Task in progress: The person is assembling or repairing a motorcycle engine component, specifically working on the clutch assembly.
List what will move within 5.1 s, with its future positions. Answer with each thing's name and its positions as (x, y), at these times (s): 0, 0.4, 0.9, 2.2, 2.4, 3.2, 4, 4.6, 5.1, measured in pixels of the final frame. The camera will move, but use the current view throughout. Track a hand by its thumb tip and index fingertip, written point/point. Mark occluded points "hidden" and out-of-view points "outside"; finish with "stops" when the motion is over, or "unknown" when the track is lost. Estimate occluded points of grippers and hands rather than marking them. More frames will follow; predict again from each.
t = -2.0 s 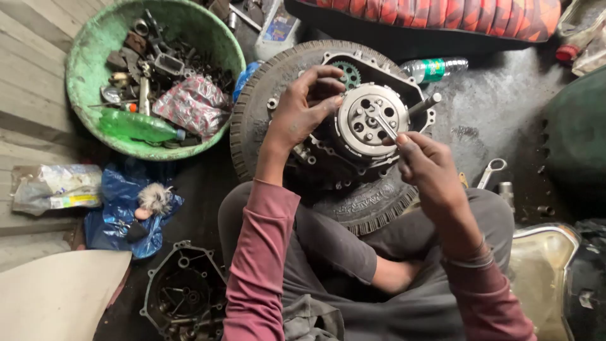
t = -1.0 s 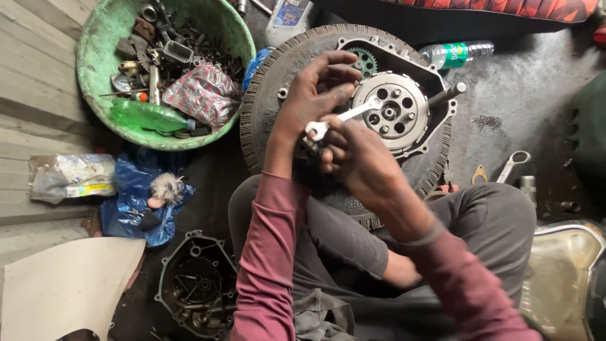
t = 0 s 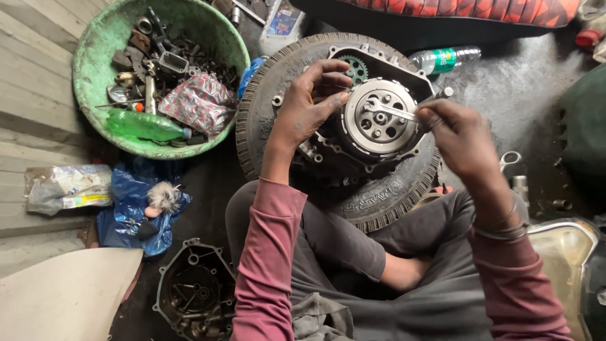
small silver open-ended wrench: (401, 114) (403, 114) (340, 131) (382, 137) (363, 139) (362, 120) (395, 121) (334, 129) (344, 80)
left hand: (349, 96)/(347, 69) (351, 97)/(349, 69) (343, 94)/(341, 69) (343, 88)/(343, 65) (341, 86)/(341, 64) (328, 73)/(328, 58) (346, 93)/(347, 74) (316, 72)/(314, 58) (302, 69)/(302, 57)
right hand: (422, 113)/(419, 111) (423, 114)/(420, 109) (340, 140)/(321, 149) (394, 148)/(378, 157) (364, 144)/(351, 150) (369, 139)/(356, 133) (406, 121)/(395, 131) (342, 120)/(323, 122) (354, 74)/(330, 66)

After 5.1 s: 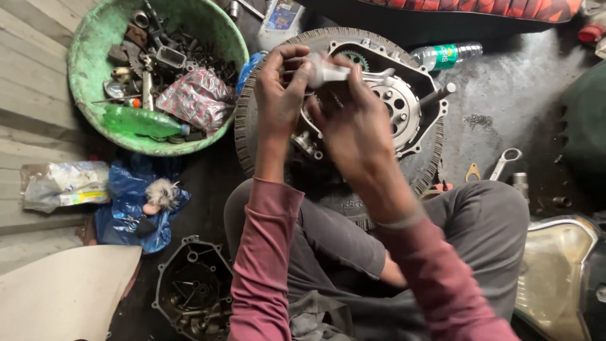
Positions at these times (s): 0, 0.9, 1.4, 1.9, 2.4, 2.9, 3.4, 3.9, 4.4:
small silver open-ended wrench: (350, 74) (400, 113) (392, 137) (338, 117) (377, 22) (407, 131) (404, 129) (358, 142) (341, 45)
left hand: (307, 63)/(307, 50) (362, 91)/(362, 73) (357, 88)/(358, 71) (313, 66)/(315, 55) (272, 56)/(272, 44) (325, 70)/(326, 58) (330, 75)/(330, 62) (308, 67)/(308, 61) (284, 61)/(281, 50)
right hand: (361, 69)/(336, 60) (411, 112)/(402, 110) (394, 128)/(384, 124) (329, 114)/(299, 118) (399, 25)/(381, 20) (422, 144)/(410, 140) (425, 136)/(412, 144) (356, 152)/(338, 162) (362, 47)/(342, 28)

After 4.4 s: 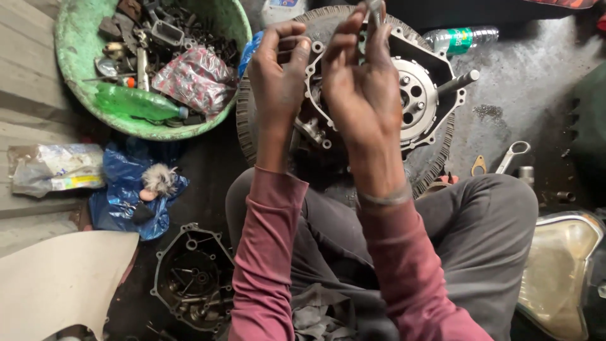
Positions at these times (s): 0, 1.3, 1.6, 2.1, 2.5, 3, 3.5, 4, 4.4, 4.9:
small silver open-ended wrench: (373, 24) (345, 94) (364, 12) (411, 118) (417, 113) (393, 129) (347, 92) (400, 61) (402, 127) (353, 128)
left hand: (305, 40)/(301, 28) (286, 34)/(280, 25) (289, 35)/(285, 28) (300, 36)/(297, 26) (304, 39)/(301, 26) (303, 40)/(301, 28) (282, 32)/(273, 17) (311, 51)/(307, 33) (332, 72)/(330, 46) (316, 56)/(311, 39)
right hand: (395, 27)/(376, 4) (334, 89)/(310, 85) (385, 22)/(384, 9) (431, 127)/(418, 129) (436, 121)/(425, 125) (409, 143)/(394, 156) (335, 86)/(314, 75) (405, 103)/(390, 107) (419, 141)/(407, 141) (349, 139)/(326, 139)

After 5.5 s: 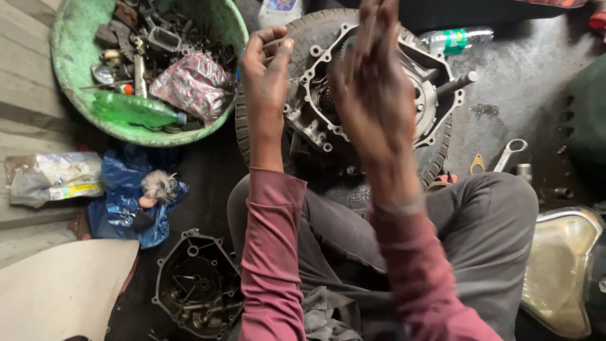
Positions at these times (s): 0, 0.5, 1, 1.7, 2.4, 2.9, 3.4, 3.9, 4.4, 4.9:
small silver open-ended wrench: (391, 136) (409, 138) (417, 124) (364, 135) (401, 155) (410, 133) (411, 123) (351, 93) (380, 79) (406, 132)
thin small metal pin: hidden hidden hidden hidden hidden hidden hidden (286, 57) (289, 58) (299, 61)
left hand: (288, 41)/(285, 31) (314, 59)/(311, 46) (320, 62)/(317, 49) (309, 56)/(307, 45) (313, 59)/(311, 47) (316, 59)/(313, 46) (317, 61)/(313, 48) (301, 57)/(299, 46) (299, 59)/(296, 50) (309, 63)/(307, 54)
right hand: (401, 33)/(393, 4) (426, 152)/(409, 153) (437, 132)/(421, 141) (360, 146)/(337, 156) (414, 148)/(397, 153) (427, 140)/(411, 155) (430, 130)/(415, 150) (341, 87)/(322, 76) (372, 115)/(351, 111) (423, 144)/(408, 152)

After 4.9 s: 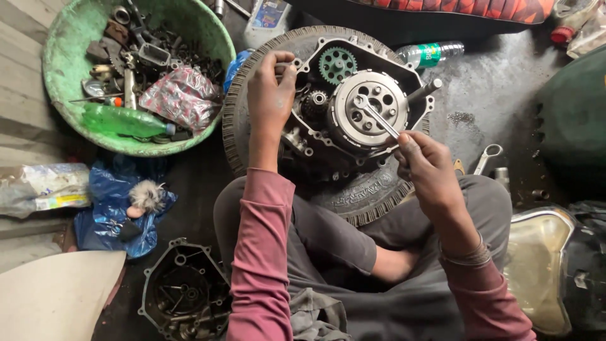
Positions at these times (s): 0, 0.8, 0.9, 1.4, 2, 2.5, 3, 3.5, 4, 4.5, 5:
small silver open-ended wrench: (386, 126) (328, 75) (335, 32) (384, 121) (394, 121) (338, 129) (379, 12) (394, 122) (380, 131) (334, 117) (345, 71)
thin small metal pin: (283, 64) (270, 64) (270, 64) (276, 61) (287, 65) (283, 64) (285, 65) (287, 66) (287, 67) (269, 66) (251, 64)
left hand: (292, 65)/(290, 57) (277, 68)/(277, 52) (278, 67)/(277, 54) (287, 62)/(286, 52) (298, 67)/(296, 57) (292, 65)/(290, 56) (291, 67)/(291, 56) (294, 67)/(293, 58) (293, 69)/(293, 59) (279, 61)/(279, 50) (241, 50)/(237, 39)
right hand: (402, 137)/(389, 145) (324, 61)/(309, 44) (343, 34)/(334, 12) (391, 137)/(373, 138) (411, 124)/(397, 140) (325, 139)/(313, 150) (405, 5)/outside (406, 137)/(410, 162) (387, 142)/(392, 171) (323, 116)/(301, 127) (325, 55)/(302, 43)

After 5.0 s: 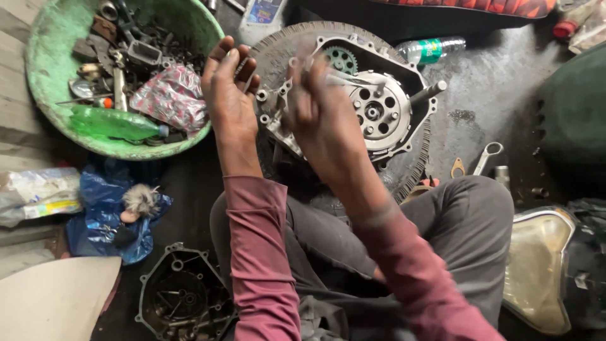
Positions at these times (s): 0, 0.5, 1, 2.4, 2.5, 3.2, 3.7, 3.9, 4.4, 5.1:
small silver open-ended wrench: (341, 80) (378, 139) (362, 145) (387, 131) (390, 124) (320, 108) (327, 96) (365, 133) (383, 136) (322, 129)
thin small metal pin: (243, 68) (235, 59) (233, 62) (239, 64) (240, 64) (241, 64) (239, 64) (240, 66) (244, 63) hidden
left hand: (233, 54)/(229, 42) (241, 57)/(239, 45) (243, 58)/(241, 46) (249, 60)/(247, 49) (250, 60)/(248, 49) (251, 62)/(249, 50) (250, 60)/(248, 51) (253, 62)/(251, 51) (256, 62)/(254, 51) (296, 78)/(294, 67)
right hand: (321, 63)/(297, 49) (390, 151)/(396, 179) (362, 160)/(361, 188) (405, 140)/(392, 153) (412, 128)/(399, 142) (313, 100)/(289, 94) (310, 109)/(293, 114) (380, 152)/(367, 156) (399, 146)/(387, 158) (308, 128)/(287, 127)

